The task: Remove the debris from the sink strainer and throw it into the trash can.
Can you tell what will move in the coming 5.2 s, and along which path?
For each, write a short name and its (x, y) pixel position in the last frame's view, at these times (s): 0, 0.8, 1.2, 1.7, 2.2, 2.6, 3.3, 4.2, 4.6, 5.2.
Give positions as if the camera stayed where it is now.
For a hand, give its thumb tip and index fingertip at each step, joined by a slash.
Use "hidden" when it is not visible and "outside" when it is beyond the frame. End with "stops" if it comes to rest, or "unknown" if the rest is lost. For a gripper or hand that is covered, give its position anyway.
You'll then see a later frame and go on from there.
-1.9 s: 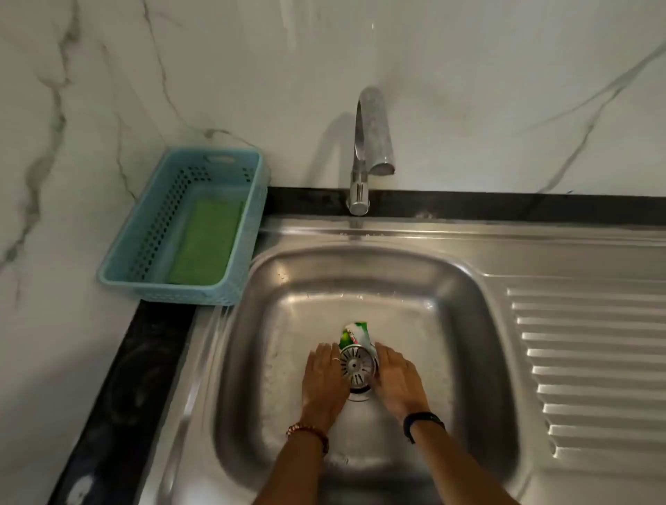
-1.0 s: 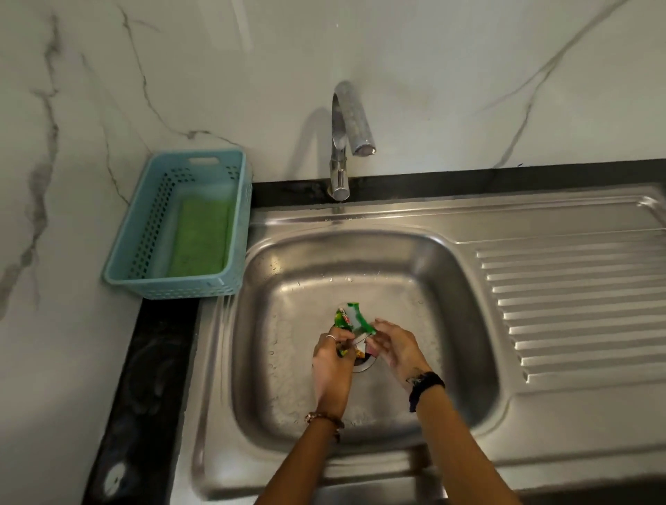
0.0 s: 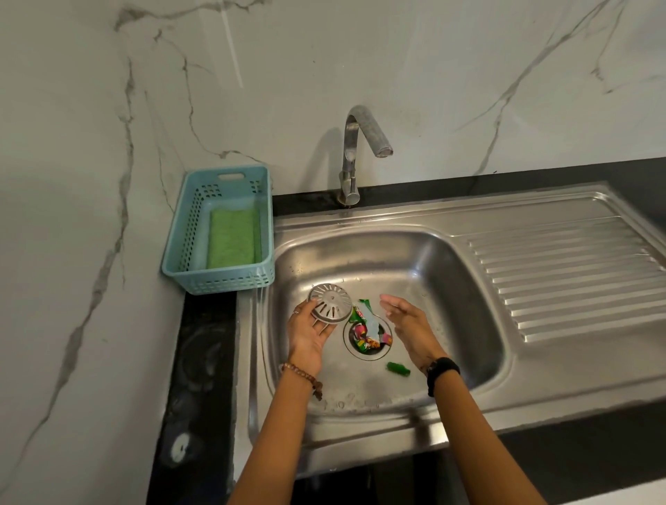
round metal sink strainer: (330, 303) (484, 249) (480, 232) stops
green and white wrapper: (365, 319) (365, 319) (365, 319) (365, 319) (365, 319) (370, 322) (331, 345) outside outside outside
small green wrapper scrap: (398, 369) (398, 369) (398, 369) (398, 369) (398, 369) (391, 368) (362, 339) outside outside outside
left hand: (319, 301)/(322, 299) (470, 250)/(462, 251) (469, 232)/(461, 234) (466, 238)/(460, 237) (361, 307)/(365, 305) (358, 309)/(356, 305) (325, 350)/(315, 340) outside outside outside
right hand: (385, 307)/(378, 298) (507, 251)/(506, 242) (500, 234)/(505, 223) (500, 230)/(502, 225) (403, 321)/(399, 329) (394, 358)/(394, 350) (367, 338)/(365, 336) outside outside outside

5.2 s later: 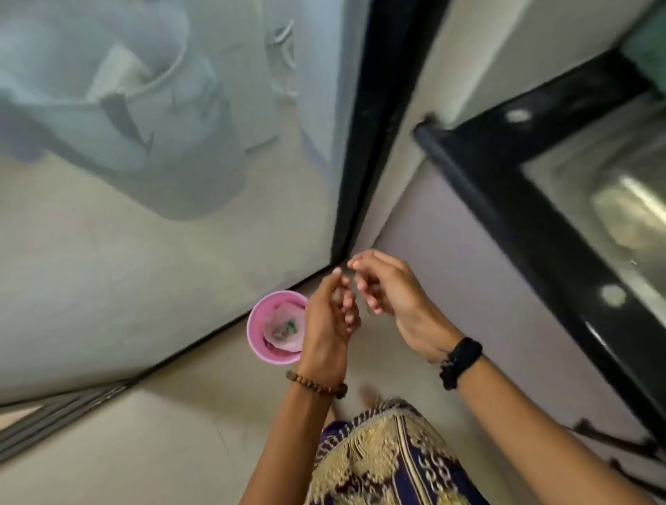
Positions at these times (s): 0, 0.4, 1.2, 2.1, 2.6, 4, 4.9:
pink candy wrapper: hidden outside (632, 269) (631, 248) (649, 230) (286, 336) (286, 336)
orange candy wrapper: hidden hidden (634, 280) (658, 267) outside hidden hidden
left hand: (343, 271)/(352, 288) outside (623, 264)/(625, 260) (645, 242)/(637, 240) (660, 222)/outside (281, 333)/(286, 334) outside
right hand: (351, 263)/(349, 271) outside (648, 274)/(642, 280) (659, 268)/(651, 270) outside (294, 319)/(290, 321) outside

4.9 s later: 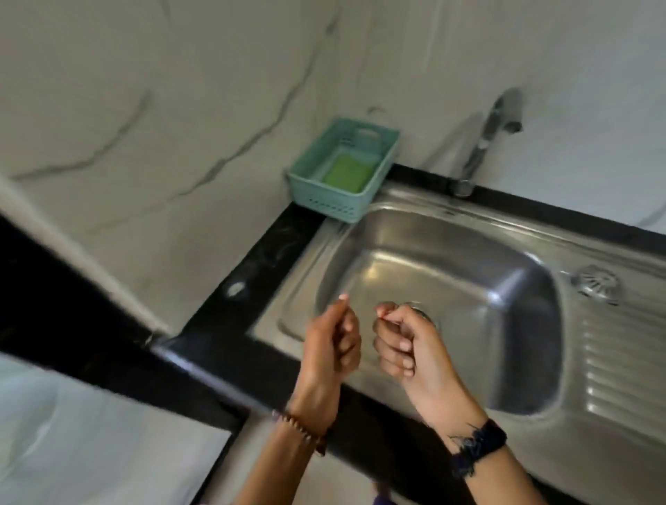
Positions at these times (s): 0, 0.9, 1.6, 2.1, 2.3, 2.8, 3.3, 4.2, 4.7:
green and silver wrapper: hidden (417, 325) (283, 365) outside outside hidden hidden hidden hidden
small red wrapper scrap: hidden hidden (400, 335) (400, 335) (400, 335) (400, 335) (400, 335) (381, 325) (365, 317)
left hand: (352, 298)/(353, 332) (405, 317)/(401, 316) (274, 371)/(276, 364) outside outside outside (175, 438)/(168, 496) (388, 322)/(393, 307) (352, 325)/(348, 310)
right hand: (384, 315)/(377, 316) (433, 320)/(432, 320) (287, 357)/(298, 374) outside outside outside (200, 423)/(184, 463) (409, 322)/(417, 317) (353, 320)/(359, 331)

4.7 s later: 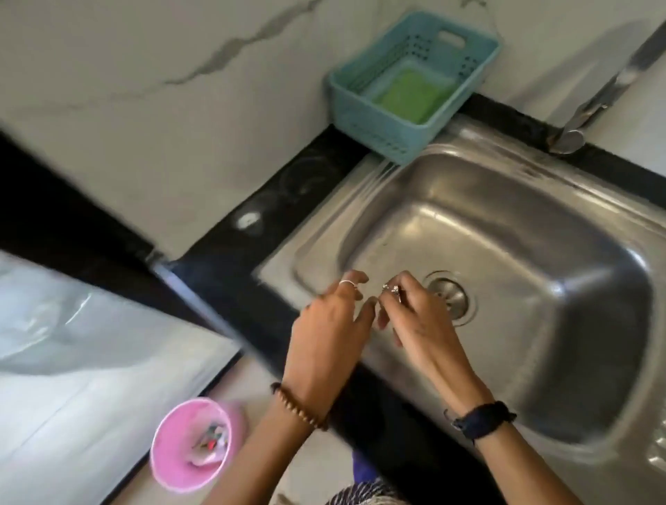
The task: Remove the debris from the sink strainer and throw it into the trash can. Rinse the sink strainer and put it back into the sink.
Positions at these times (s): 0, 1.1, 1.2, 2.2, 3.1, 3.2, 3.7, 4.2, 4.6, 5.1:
round metal sink strainer: outside outside outside outside (663, 272) (609, 247) (539, 210) (524, 218) (522, 198) (533, 193)
small red wrapper scrap: (392, 291) (188, 458) hidden hidden hidden hidden hidden hidden hidden hidden
chrome faucet handle: (568, 141) (568, 141) (568, 141) (568, 141) (568, 141) (568, 141) (576, 135) (586, 122) stops
left hand: (374, 297)/(374, 276) (182, 465)/(186, 462) (173, 459)/(178, 458) outside (653, 262)/(655, 255) (604, 239)/(603, 228) (539, 194)/(534, 189) (520, 207)/(520, 202) (517, 196)/(529, 189) (502, 185)/(509, 203)
right hand: (378, 291)/(381, 306) (186, 445)/(189, 449) (172, 448)/(175, 456) outside outside outside (587, 119)/(589, 123) (583, 139)/(577, 124) (515, 200)/(531, 174) (544, 196)/(543, 181)

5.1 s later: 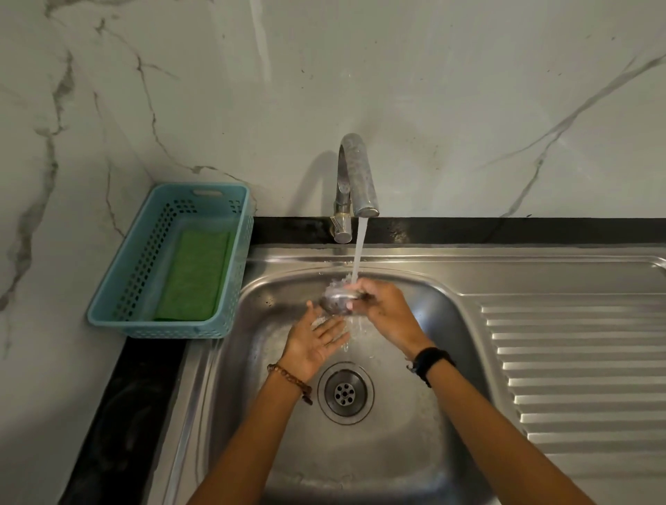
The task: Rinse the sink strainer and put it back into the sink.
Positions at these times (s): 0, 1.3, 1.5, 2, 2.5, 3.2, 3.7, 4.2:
round metal sink strainer: (341, 298) (335, 301) (348, 306) (350, 299) (356, 328) (347, 389) (344, 392) (340, 397)
left hand: (317, 303)/(333, 306) (317, 301)/(318, 303) (332, 323)/(336, 313) (341, 249)/(336, 220) (339, 320)/(345, 303) (309, 408)/(331, 368) (318, 396)/(325, 384) (322, 387)/(320, 356)
right hand: (348, 305)/(340, 295) (354, 291)/(346, 290) (364, 293)/(354, 286) (357, 314)/(356, 307) (375, 324)/(367, 312) (375, 381)/(368, 378) (360, 401)/(361, 392) (323, 394)/(322, 368)

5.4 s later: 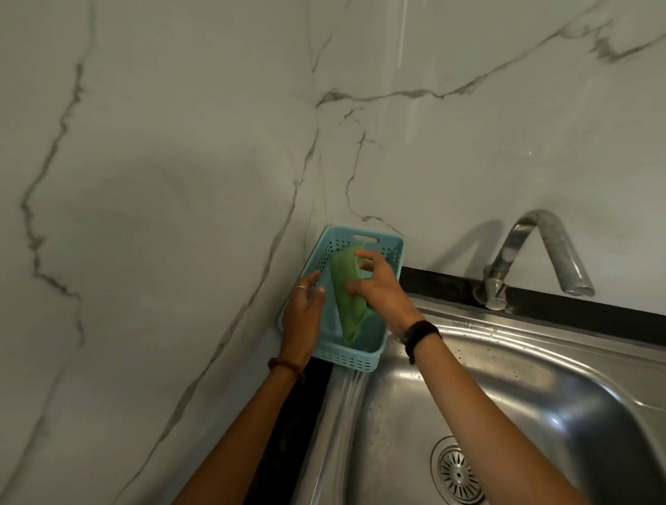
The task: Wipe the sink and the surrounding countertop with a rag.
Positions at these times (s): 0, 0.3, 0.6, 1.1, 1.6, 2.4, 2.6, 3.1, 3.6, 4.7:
green rag: (351, 292) (390, 324) (435, 381) (496, 429) (460, 320) (377, 351) (401, 316) (450, 323) (554, 350) (586, 352)
left hand: (322, 285)/(321, 269) (369, 300)/(382, 293) (411, 345)/(431, 348) (415, 374)/(406, 338) (361, 354)/(363, 345) (361, 351)/(360, 344) (358, 353)/(357, 346) (356, 357)/(357, 350) (451, 374)/(469, 340) (411, 359)/(408, 305)
right hand: (344, 288)/(353, 253) (358, 349)/(364, 291) (459, 385)/(450, 337) (477, 446)/(480, 428) (397, 352)/(422, 326) (349, 359)/(351, 339) (360, 339)/(362, 314) (451, 344)/(437, 311) (536, 368)/(536, 336) (584, 382)/(557, 333)

